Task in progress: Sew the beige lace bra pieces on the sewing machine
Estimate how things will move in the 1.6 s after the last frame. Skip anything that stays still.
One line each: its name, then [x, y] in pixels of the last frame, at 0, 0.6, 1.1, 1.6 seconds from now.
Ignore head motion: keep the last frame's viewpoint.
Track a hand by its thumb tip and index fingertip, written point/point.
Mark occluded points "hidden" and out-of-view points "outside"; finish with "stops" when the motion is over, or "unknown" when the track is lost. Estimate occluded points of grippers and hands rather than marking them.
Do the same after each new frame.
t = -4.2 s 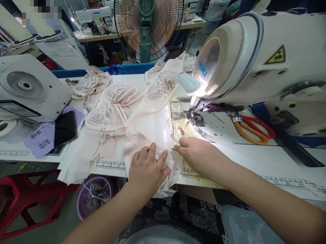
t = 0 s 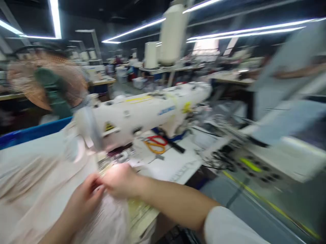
beige lace bra piece: [108, 220] [113, 215] [116, 210] [114, 216]

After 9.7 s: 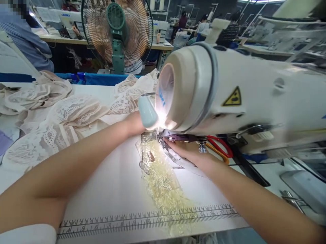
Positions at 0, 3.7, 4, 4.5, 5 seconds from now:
beige lace bra piece: hidden [134, 101] [136, 99] [141, 98] [143, 99]

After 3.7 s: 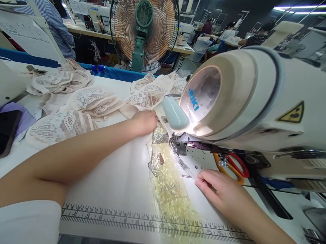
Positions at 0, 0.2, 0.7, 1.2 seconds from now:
beige lace bra piece: [150, 98] [153, 97] [157, 97] [160, 98]
right hand: [197, 179]/[205, 190] [201, 182]/[210, 194] [216, 197]/[229, 210] [231, 210]/[246, 224]

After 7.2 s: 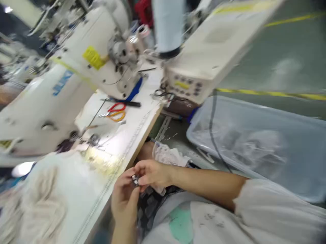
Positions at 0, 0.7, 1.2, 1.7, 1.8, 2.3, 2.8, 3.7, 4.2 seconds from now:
small metal bobbin: [135, 180] [144, 186] [144, 172] [120, 155] [110, 144] [53, 77] [68, 75] hidden hidden
metal bobbin case: [135, 181] [142, 188] hidden hidden hidden [62, 206] stops
left hand: [137, 187]/[134, 182] [141, 192]/[143, 182] unknown
right hand: [134, 193]/[135, 182] [139, 183]/[141, 180] [141, 174]/[141, 170] [125, 155]/[117, 161] [107, 148]/[100, 154] [59, 74]/[59, 74] [43, 33]/[57, 54] [5, 41]/[34, 48] [35, 60]/[41, 65]

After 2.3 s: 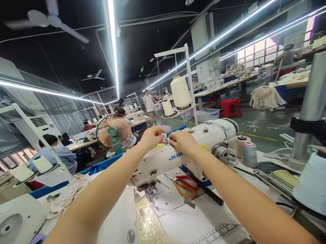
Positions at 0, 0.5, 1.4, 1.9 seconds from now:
left hand: [163, 136]/[165, 134] [171, 136]/[173, 136] [174, 138]/[177, 130] [166, 139]/[168, 141]
right hand: [170, 140]/[169, 139] [179, 126]/[177, 132] [170, 131]/[173, 131] [173, 140]/[172, 139]

